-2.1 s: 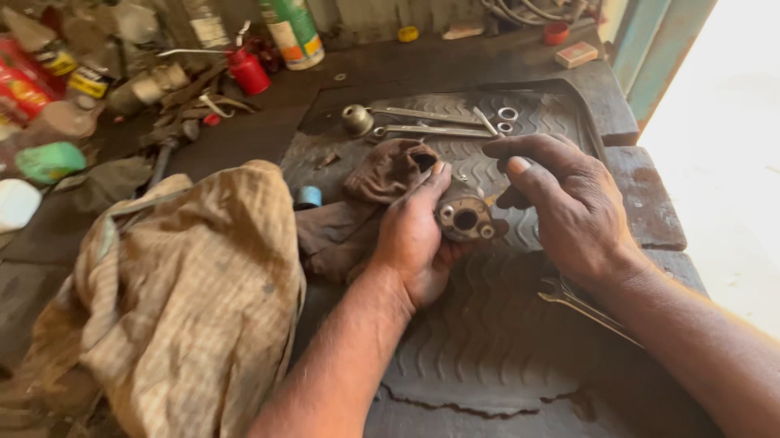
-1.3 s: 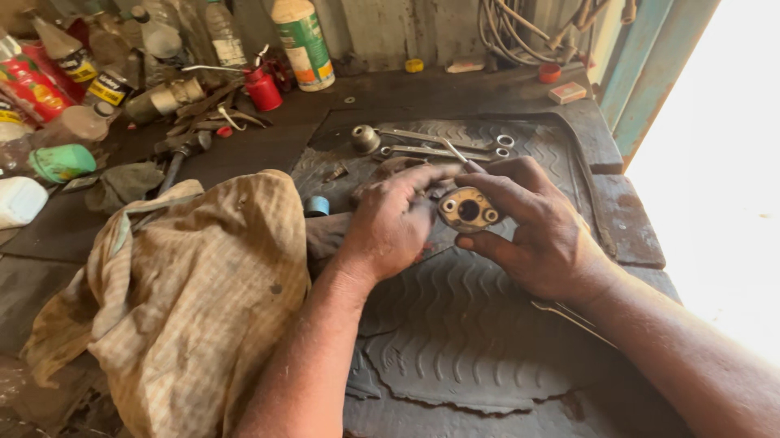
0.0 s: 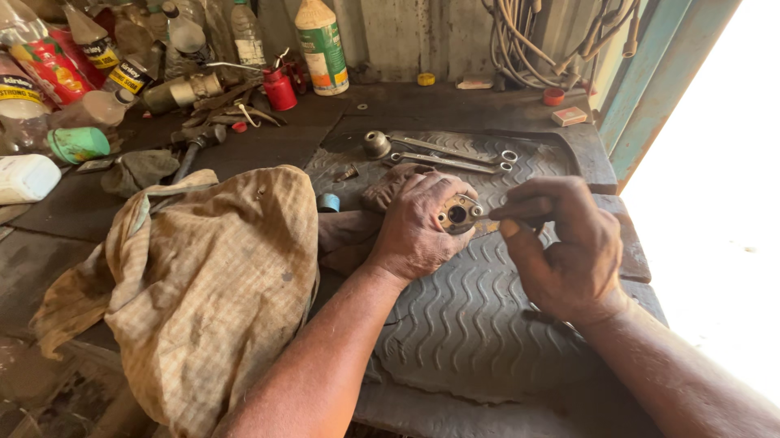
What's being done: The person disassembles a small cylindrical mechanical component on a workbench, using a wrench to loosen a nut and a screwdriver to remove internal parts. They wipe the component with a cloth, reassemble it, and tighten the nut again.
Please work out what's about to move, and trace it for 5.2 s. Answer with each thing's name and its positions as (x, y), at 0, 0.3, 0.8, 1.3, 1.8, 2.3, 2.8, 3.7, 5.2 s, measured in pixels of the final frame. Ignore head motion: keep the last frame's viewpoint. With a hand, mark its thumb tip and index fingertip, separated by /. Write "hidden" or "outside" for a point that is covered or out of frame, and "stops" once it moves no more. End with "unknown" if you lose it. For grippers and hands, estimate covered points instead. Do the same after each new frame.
small screwdriver: (497, 219) (495, 223) (494, 214) (476, 213) hidden hidden hidden hidden hidden
left hand: (475, 230)/(471, 199) (475, 230)/(472, 199) (475, 232)/(473, 201) (475, 229)/(471, 194) (476, 230)/(472, 195) (476, 233)/(472, 200) (475, 229)/(469, 200) (474, 227)/(474, 198) (463, 218)/(465, 180)
right hand: (510, 215)/(521, 194) (493, 233)/(493, 214) (496, 221)/(504, 198) (481, 222)/(478, 183) (479, 227)/(474, 197) (466, 234)/(461, 202) (477, 224)/(462, 212) (494, 213)/(470, 213) (477, 215)/(466, 203)

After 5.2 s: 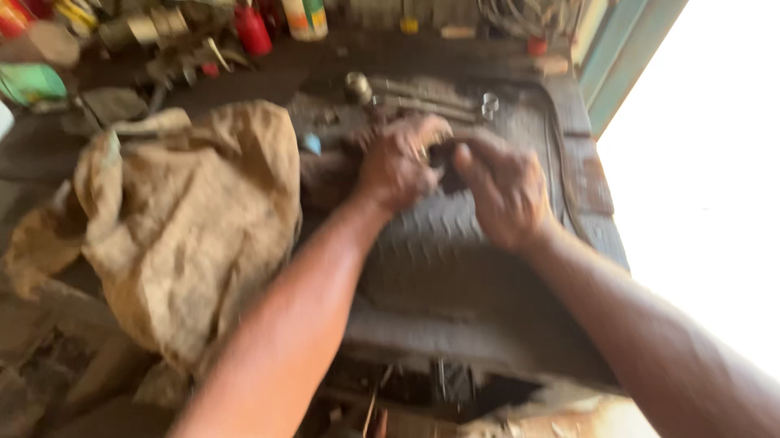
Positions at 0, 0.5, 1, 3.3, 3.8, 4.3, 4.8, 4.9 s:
cylindrical metal solenoid: (433, 155) (427, 161) (428, 170) hidden (444, 162) (434, 152) (426, 147) (426, 146)
left hand: (443, 159)/(446, 121) (463, 157)/(440, 146) (457, 162)/(455, 138) unknown
right hand: (457, 148)/(446, 140) (452, 153)/(444, 160) (447, 166)/(441, 163) (449, 152)/(447, 155) (514, 110)/(524, 115) (495, 130)/(512, 113) (482, 135)/(494, 119) (484, 134)/(498, 122)

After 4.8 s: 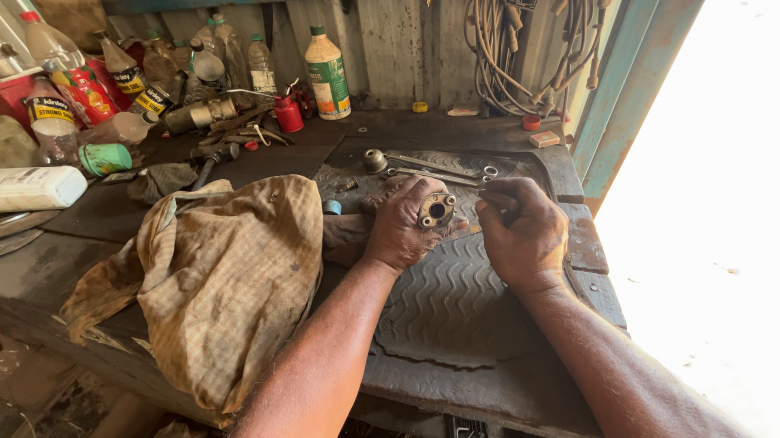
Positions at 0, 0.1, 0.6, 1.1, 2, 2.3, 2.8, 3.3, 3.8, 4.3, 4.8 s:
cylindrical metal solenoid: (435, 211) (435, 210) (438, 214) (438, 211) (434, 208) (439, 211) (441, 212) (414, 222) (462, 297) stops
small screwdriver: (491, 195) (490, 196) (486, 205) (475, 210) (453, 218) (466, 212) (484, 204) (498, 197) (507, 212) stops
dark brown rag: (355, 225) (355, 225) (355, 225) (355, 225) (355, 225) (355, 225) (355, 225) (355, 225) (355, 225) (355, 225) (393, 231)
small metal screw: hidden hidden hidden hidden hidden hidden hidden (451, 209) (451, 209) (477, 213) (510, 217)
left hand: (469, 226)/(445, 195) (467, 225)/(444, 195) (455, 220)/(448, 196) (448, 212)/(441, 191) (443, 211)/(438, 193) (445, 214)/(442, 196) (445, 215)/(442, 199) (446, 212)/(420, 198) (480, 318)/(465, 266) (397, 221)/(393, 206) (396, 205)/(387, 199)
right hand: (484, 201)/(493, 187) (485, 200)/(497, 190) (483, 203)/(498, 194) (486, 201)/(496, 208) (450, 240)/(451, 229) (452, 238)/(456, 228) (499, 198)/(498, 197) (498, 231)/(500, 209) (506, 237)/(506, 225) (448, 224)/(450, 225) (531, 239)/(536, 239)

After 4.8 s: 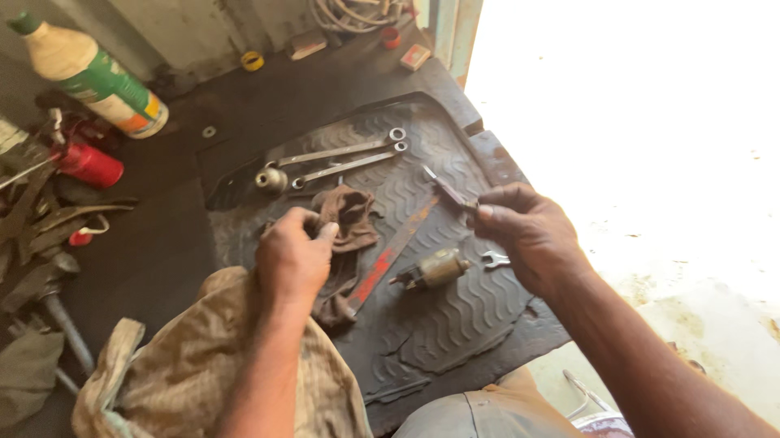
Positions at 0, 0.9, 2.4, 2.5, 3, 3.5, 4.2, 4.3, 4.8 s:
dark brown rag: (342, 241) (414, 252) (397, 268) (412, 268) (421, 272) (431, 271) (425, 263) (426, 264) (409, 261)
small metal screw: (469, 208) hidden (490, 227) (486, 231) (477, 232) (471, 235) (460, 241) (461, 243) (465, 253)
left hand: (336, 222)/(319, 218) (444, 228)/(432, 230) (384, 245)/(406, 248) (402, 242)/(421, 249) (419, 251)/(431, 238) (450, 254)/(449, 260) (439, 244)/(444, 235) (442, 242)/(444, 239) (401, 241)/(410, 224)
right hand: (484, 208)/(483, 201) (454, 211)/(447, 228) (497, 218)/(480, 210) (498, 225)/(484, 216) (490, 222)/(483, 236) (463, 253)/(458, 265) (460, 258)/(458, 240) (459, 261)/(460, 248) (470, 258)/(473, 250)

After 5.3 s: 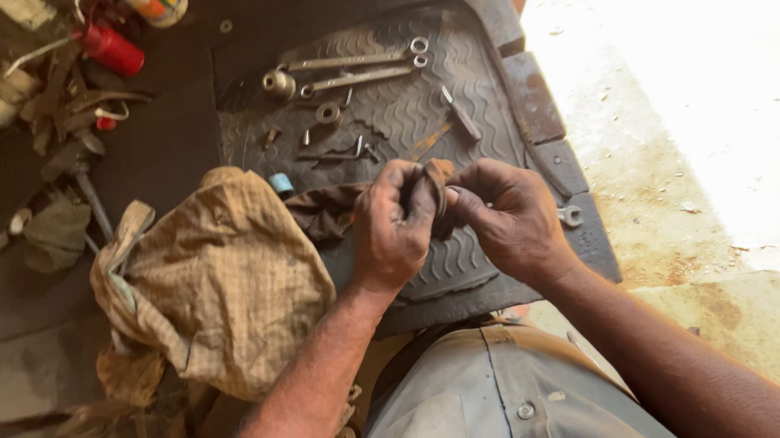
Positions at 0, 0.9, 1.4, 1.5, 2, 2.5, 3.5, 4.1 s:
cylindrical metal solenoid: (443, 197) (443, 197) (443, 197) (442, 198) (432, 220) stops
dark brown rag: (414, 198) (273, 179) (293, 173) stops
small metal screw: (466, 184) (496, 186) (479, 195) (476, 196) (461, 204) (451, 195) stops
left hand: (431, 176)/(429, 191) (216, 164)/(210, 147) (465, 228)/(438, 159) (461, 225)/(442, 172) (443, 231)/(436, 195) stops
right hand: (448, 195)/(448, 200) (520, 179)/(521, 172) (504, 202)/(499, 192) (507, 210)/(501, 197) (474, 205)/(476, 185) (462, 197)/(471, 181) (462, 200)/(473, 192) (464, 205)/(470, 192)

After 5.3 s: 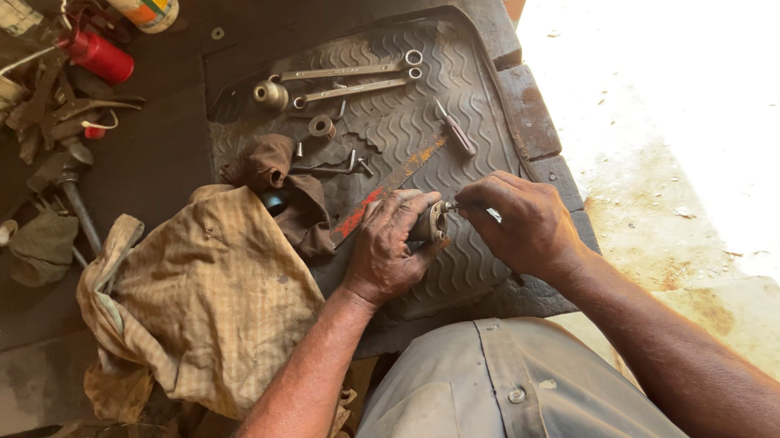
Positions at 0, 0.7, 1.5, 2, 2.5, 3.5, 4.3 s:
cylindrical metal solenoid: (428, 221) (429, 224) (425, 220) (425, 219) (426, 220) (422, 218) (421, 184)
left hand: (443, 238)/(436, 195) (443, 244)/(436, 196) (444, 240)/(433, 192) (441, 240)/(432, 192) (442, 238)/(432, 192) (442, 237)/(430, 190) (433, 204)/(423, 155)
right hand: (464, 211)/(465, 201) (459, 203)/(459, 187) (456, 214)/(476, 204) (456, 214)/(474, 206) (454, 211)/(475, 206) (449, 208)/(476, 209) (439, 156)/(460, 160)

